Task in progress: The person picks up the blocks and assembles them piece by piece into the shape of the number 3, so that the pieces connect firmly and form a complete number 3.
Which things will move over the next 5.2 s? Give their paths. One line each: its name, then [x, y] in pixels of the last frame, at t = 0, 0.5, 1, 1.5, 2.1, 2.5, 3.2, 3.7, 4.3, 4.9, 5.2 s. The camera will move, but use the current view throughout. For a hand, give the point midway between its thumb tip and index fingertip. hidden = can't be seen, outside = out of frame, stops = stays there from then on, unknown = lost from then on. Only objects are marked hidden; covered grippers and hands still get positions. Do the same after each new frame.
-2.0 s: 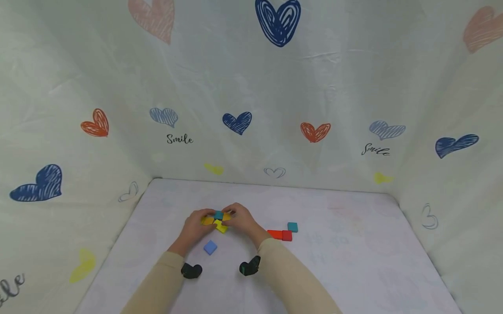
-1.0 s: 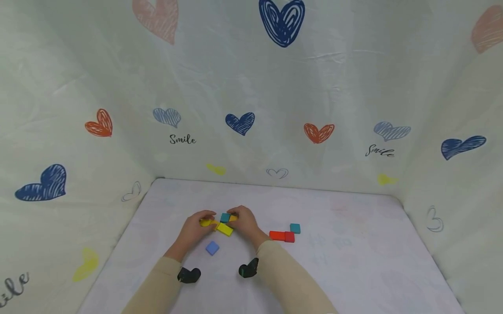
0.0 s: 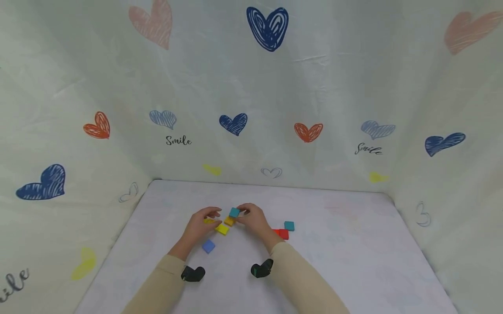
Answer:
teal square block: [234, 213] [249, 216] [272, 220] [289, 224] [299, 236] [296, 240] [294, 244] stops
left hand: [217, 218] [232, 220] [249, 225] [261, 231] [262, 233] stops
right hand: [232, 216] [247, 219] [269, 224] [287, 229] [297, 241] [295, 246] [292, 252] [292, 249] stops

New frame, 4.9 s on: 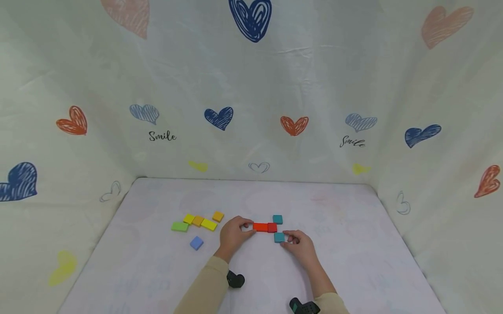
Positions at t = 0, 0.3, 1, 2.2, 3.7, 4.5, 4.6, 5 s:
left hand: [252, 229] [252, 230] [252, 230] [252, 230] [205, 230] [186, 234] stops

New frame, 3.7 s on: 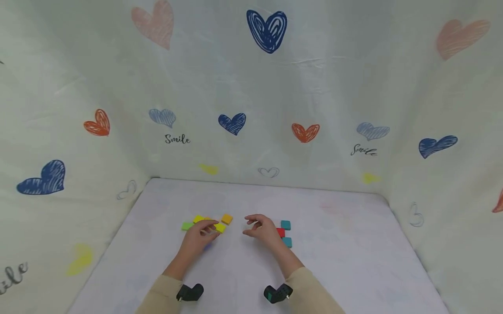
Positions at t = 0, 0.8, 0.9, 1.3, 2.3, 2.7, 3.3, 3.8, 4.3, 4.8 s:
orange square block: [227, 219] [227, 219] [226, 219] [227, 219] [230, 222] [237, 225] [253, 236] [265, 246] [279, 250] [282, 256]
left hand: [215, 231] [197, 234] [197, 234] [197, 235] [204, 235] [218, 234] [237, 234] [251, 236] [256, 237] [261, 234]
right hand: [242, 227] [223, 225] [222, 225] [222, 223] [225, 225] [232, 228] [249, 239] [261, 250] [275, 253] [278, 258]

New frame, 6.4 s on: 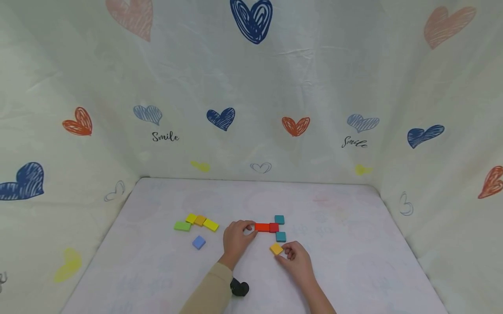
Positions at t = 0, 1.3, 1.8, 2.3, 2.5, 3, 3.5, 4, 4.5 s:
left hand: [253, 229] [253, 229] [253, 229] [253, 229] [253, 229] [252, 233] [235, 236] [212, 233] [203, 229]
right hand: [277, 255] [277, 254] [277, 254] [278, 254] [278, 253] [278, 251] [261, 242] [242, 242] [234, 247]

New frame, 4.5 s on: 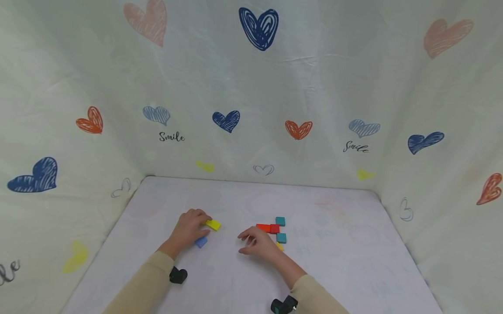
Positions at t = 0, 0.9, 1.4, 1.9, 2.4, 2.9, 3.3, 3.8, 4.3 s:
yellow rectangular block: [213, 224] [213, 225] [219, 220] [234, 222] [250, 228] [261, 240] [261, 245] [261, 248] [262, 249]
left hand: [206, 228] [206, 226] [213, 224] [227, 225] [244, 233] [255, 244] [256, 248] [257, 252] [256, 252]
right hand: [235, 247] [235, 250] [248, 242] [268, 235] [281, 236] [284, 241] [284, 241] [283, 243] [281, 243]

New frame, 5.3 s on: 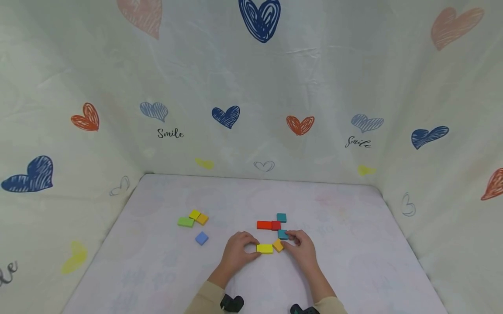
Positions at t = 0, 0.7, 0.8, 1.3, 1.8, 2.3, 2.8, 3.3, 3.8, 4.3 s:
left hand: [257, 252] [257, 252] [257, 252] [257, 251] [257, 248] [233, 239] [209, 241] [201, 243] [200, 243] [207, 244]

